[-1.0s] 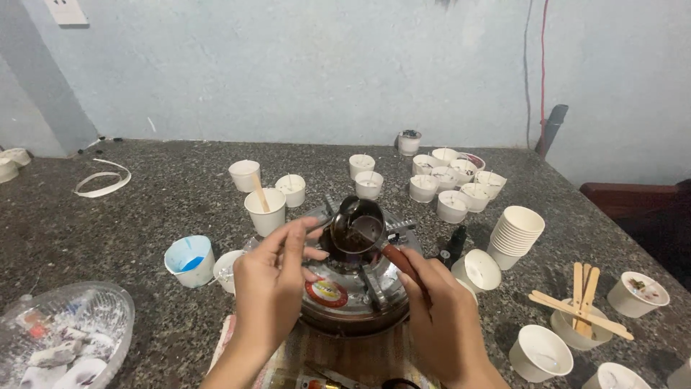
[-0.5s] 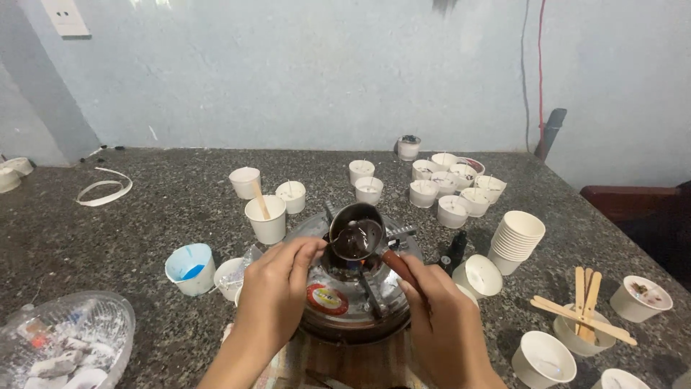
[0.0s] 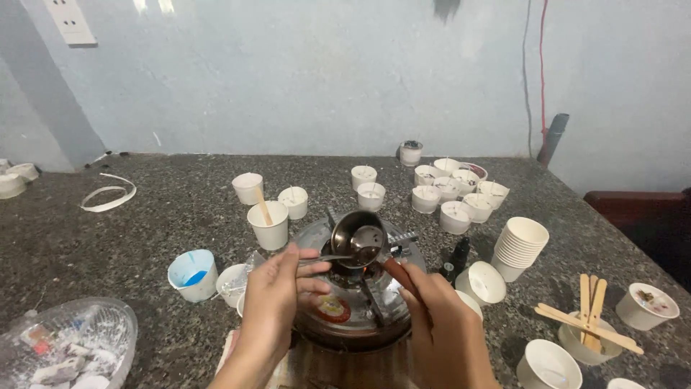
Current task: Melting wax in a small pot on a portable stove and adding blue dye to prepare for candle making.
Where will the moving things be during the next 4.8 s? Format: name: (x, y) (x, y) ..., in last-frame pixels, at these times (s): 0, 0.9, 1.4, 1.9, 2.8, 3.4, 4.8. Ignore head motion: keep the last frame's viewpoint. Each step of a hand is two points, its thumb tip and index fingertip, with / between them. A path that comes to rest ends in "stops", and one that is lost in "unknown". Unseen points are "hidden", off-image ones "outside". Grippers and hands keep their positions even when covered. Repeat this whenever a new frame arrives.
left hand: (293, 245)/(315, 252) (311, 250)/(330, 251) (307, 248)/(323, 251) (289, 240)/(315, 245) (315, 258)/(329, 253) (298, 246)/(322, 253) (328, 258)/(344, 258)

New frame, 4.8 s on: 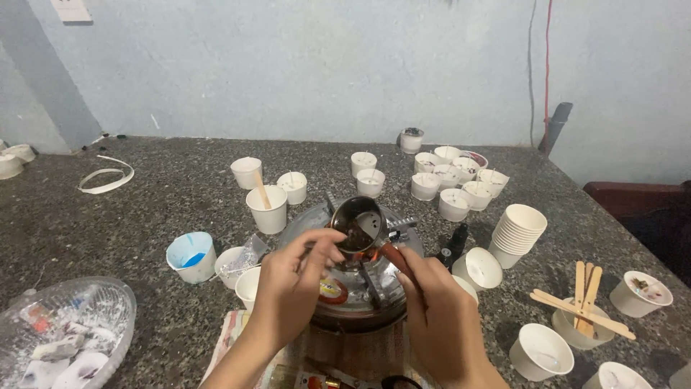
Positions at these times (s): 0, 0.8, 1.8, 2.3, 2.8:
left hand: (327, 241)/(343, 241) (298, 231)/(320, 233) (307, 227)/(327, 228) (306, 231)/(323, 234) (295, 230)/(317, 228)

